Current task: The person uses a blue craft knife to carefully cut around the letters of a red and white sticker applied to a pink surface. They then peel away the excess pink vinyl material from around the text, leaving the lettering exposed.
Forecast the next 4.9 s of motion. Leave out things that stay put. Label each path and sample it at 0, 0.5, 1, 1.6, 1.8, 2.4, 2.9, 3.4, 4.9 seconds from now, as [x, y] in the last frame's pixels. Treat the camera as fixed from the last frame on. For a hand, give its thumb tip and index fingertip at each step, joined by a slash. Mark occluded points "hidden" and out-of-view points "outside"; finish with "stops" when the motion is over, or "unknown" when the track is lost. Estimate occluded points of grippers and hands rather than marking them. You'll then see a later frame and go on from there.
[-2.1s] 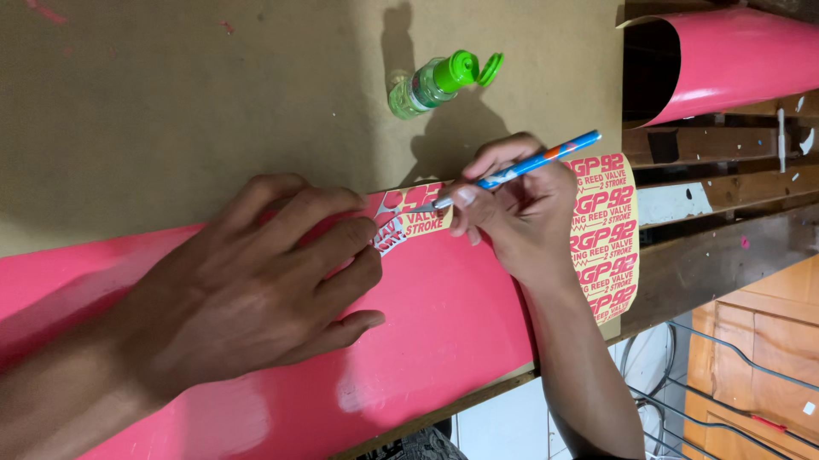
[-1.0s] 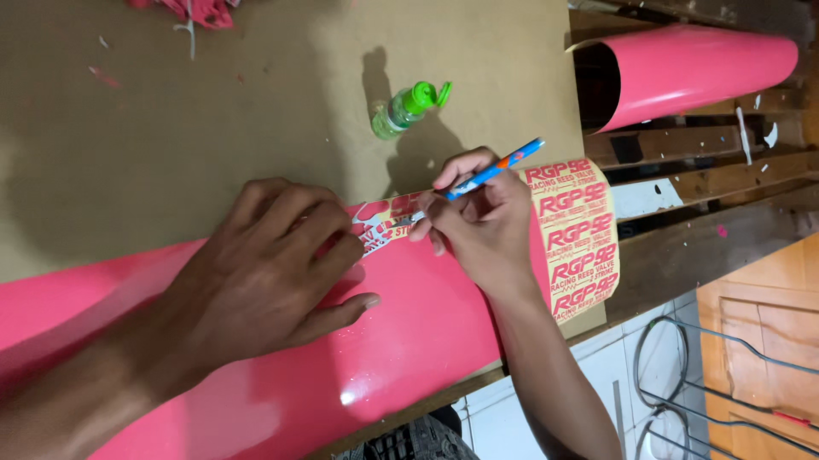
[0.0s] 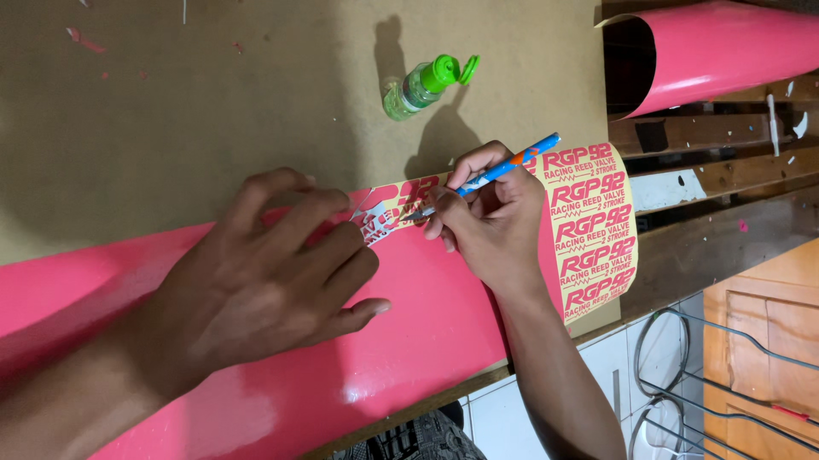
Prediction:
blue craft knife: [484, 178] [483, 177] [481, 183] [487, 169] [481, 173] [481, 170] [481, 170] [480, 171] [467, 172]
strip of excess vinyl with letter cutouts: [372, 226] [373, 222] [369, 222] [358, 220] [357, 220] [351, 223] [348, 224] [349, 221] [338, 225]
left hand: [392, 286]/[338, 263] [395, 282]/[329, 250] [391, 276]/[329, 249] [342, 225]/[311, 234] [344, 220]/[310, 239] [350, 226]/[312, 239] [340, 228]/[311, 235] [336, 218]/[309, 234] [345, 234]/[293, 246]
right hand: [437, 194]/[458, 186] [440, 196]/[457, 186] [426, 195]/[451, 199] [433, 178]/[459, 175] [437, 182]/[457, 179] [433, 181]/[455, 178] [431, 179]/[454, 176] [435, 186]/[452, 181] [413, 180]/[435, 181]

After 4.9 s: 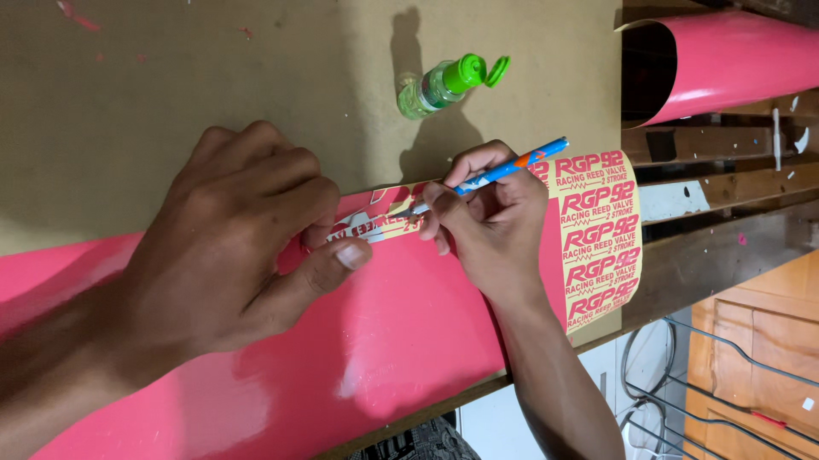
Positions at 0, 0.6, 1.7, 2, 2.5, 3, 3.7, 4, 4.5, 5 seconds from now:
strip of excess vinyl with letter cutouts: [354, 230] [349, 229] [350, 226] [344, 226] [342, 228] [341, 229] [339, 228] [337, 238] stops
left hand: [363, 240]/[305, 249] [363, 240]/[301, 249] [366, 235]/[297, 252] [369, 230]/[298, 251] [369, 230]/[296, 251] [370, 234]/[294, 251] [368, 230]/[290, 252] [388, 260]/[307, 235] [384, 255]/[306, 233] [381, 250]/[306, 232]

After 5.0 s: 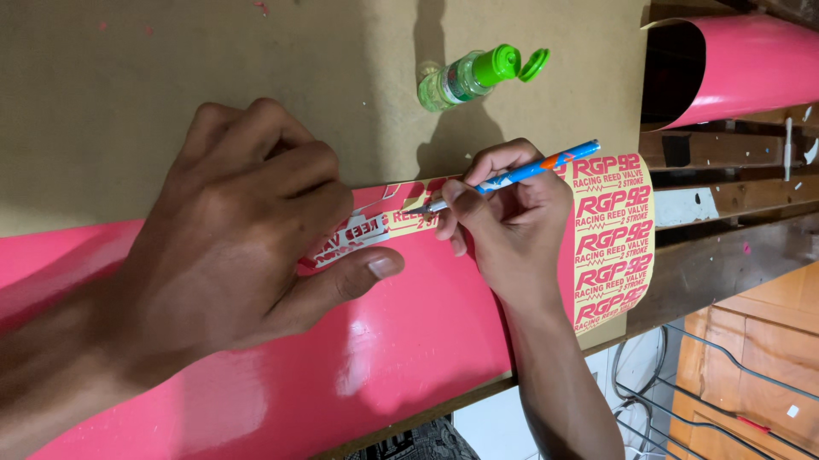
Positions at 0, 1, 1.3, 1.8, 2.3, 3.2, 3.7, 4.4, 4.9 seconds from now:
blue craft knife: [505, 179] [509, 186] [523, 171] [508, 174] [503, 169] [497, 169] [496, 178] [492, 185] [622, 170]
strip of excess vinyl with letter cutouts: [351, 238] [356, 238] [374, 236] [350, 235] [342, 233] [342, 229] [345, 230] [341, 233] [329, 234]
left hand: [401, 253]/[321, 229] [414, 268]/[322, 232] [408, 320]/[321, 262] [377, 297]/[305, 229] [368, 305]/[309, 231] [366, 302]/[301, 231] [365, 302]/[305, 227] [372, 311]/[300, 231] [363, 314]/[273, 243]
right hand: [449, 180]/[473, 183] [454, 189]/[478, 193] [471, 173]/[494, 176] [454, 171]/[476, 175] [454, 167]/[476, 171] [446, 166]/[466, 170] [448, 184]/[468, 185] [436, 191]/[459, 195] [583, 162]/[611, 172]

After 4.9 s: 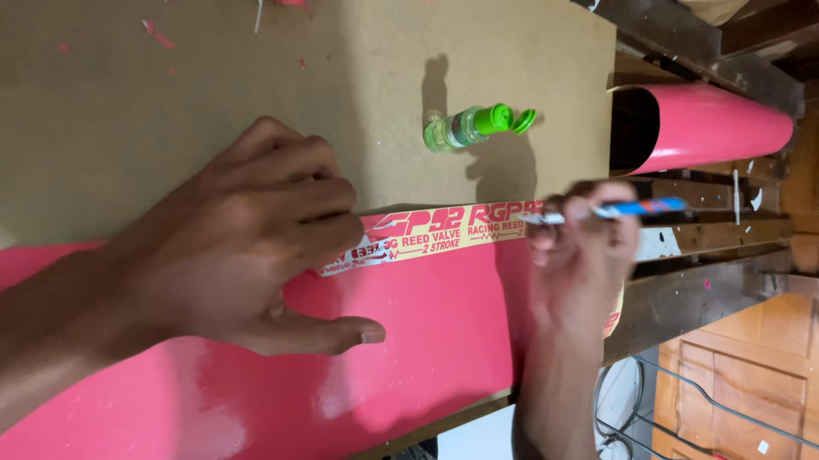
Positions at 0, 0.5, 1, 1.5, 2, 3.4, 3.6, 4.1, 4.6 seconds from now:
blue craft knife: [599, 211] [495, 225] [475, 235] [482, 231] [479, 233] [528, 225] [453, 269] [429, 274] [444, 269]
left hand: [387, 326]/[311, 262] [372, 370]/[299, 283] [371, 361]/[299, 281] [371, 355]/[301, 280] [370, 362]/[304, 280] [373, 352]/[302, 278] [369, 350]/[315, 273] [375, 352]/[311, 277] [371, 356]/[313, 282]
right hand: [567, 204]/[590, 212] [448, 225]/[470, 230] [425, 238]/[449, 243] [430, 237]/[453, 239] [428, 237]/[449, 244] [504, 224]/[496, 221] [394, 261]/[421, 258] [388, 255]/[394, 265] [388, 262]/[412, 260]

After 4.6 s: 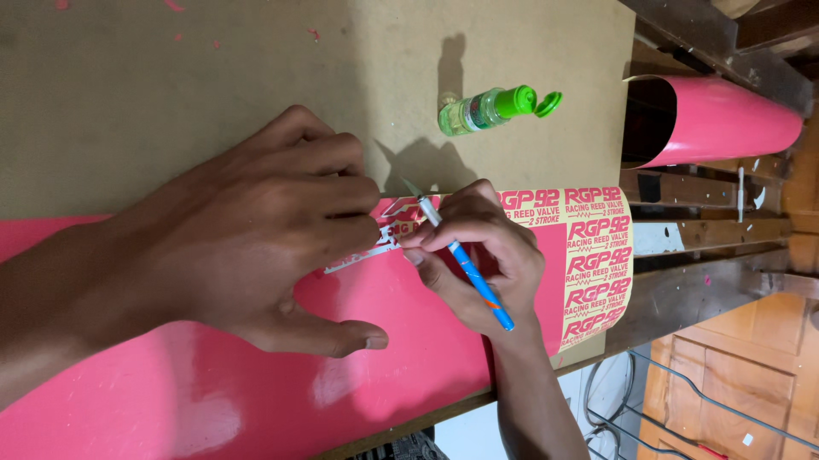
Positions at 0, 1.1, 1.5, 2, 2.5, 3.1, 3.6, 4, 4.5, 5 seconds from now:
blue craft knife: [461, 256] [438, 257] [435, 256] [434, 255] [433, 253] [469, 247] [441, 258] [436, 276] [439, 281] [453, 273]
right hand: [403, 247]/[429, 245] [402, 242]/[407, 243] [410, 237]/[408, 243] [408, 236]/[408, 242] [411, 234]/[403, 242] [435, 226]/[441, 224] [437, 240]/[417, 244] [434, 251]/[407, 264] [426, 254]/[412, 267] [431, 247]/[422, 256]

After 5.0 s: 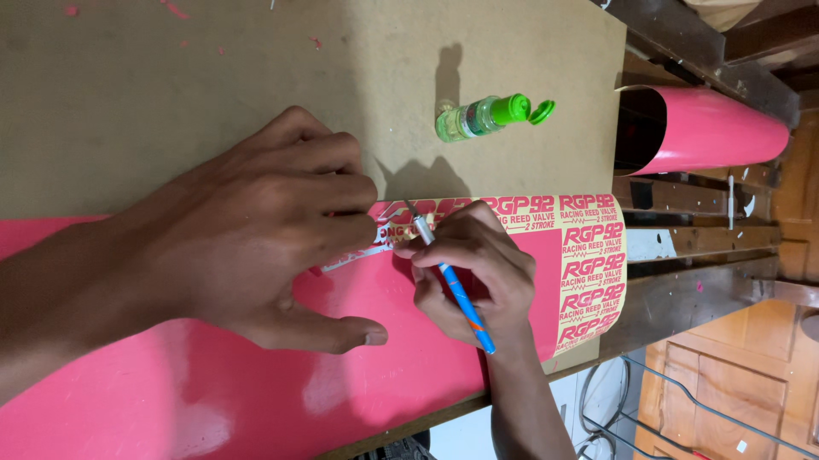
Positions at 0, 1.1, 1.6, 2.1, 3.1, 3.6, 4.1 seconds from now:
blue craft knife: [450, 276] [465, 260] [463, 267] [452, 278] [548, 220] [512, 199] [503, 199]
strip of excess vinyl with letter cutouts: [365, 252] [366, 252] [370, 244] [377, 254] [380, 243] [369, 244] [366, 245]
left hand: [388, 335]/[320, 263] [389, 330]/[323, 261] [374, 261]/[336, 242] [374, 263]/[350, 252] [362, 244]/[335, 263] [374, 264]/[328, 251] [388, 268]/[328, 249]
right hand: [429, 250]/[420, 258] [445, 257]/[442, 249] [434, 272]/[441, 258] [421, 279]/[428, 273] [525, 219]/[498, 201] [462, 206]/[480, 204] [451, 209]/[466, 207]

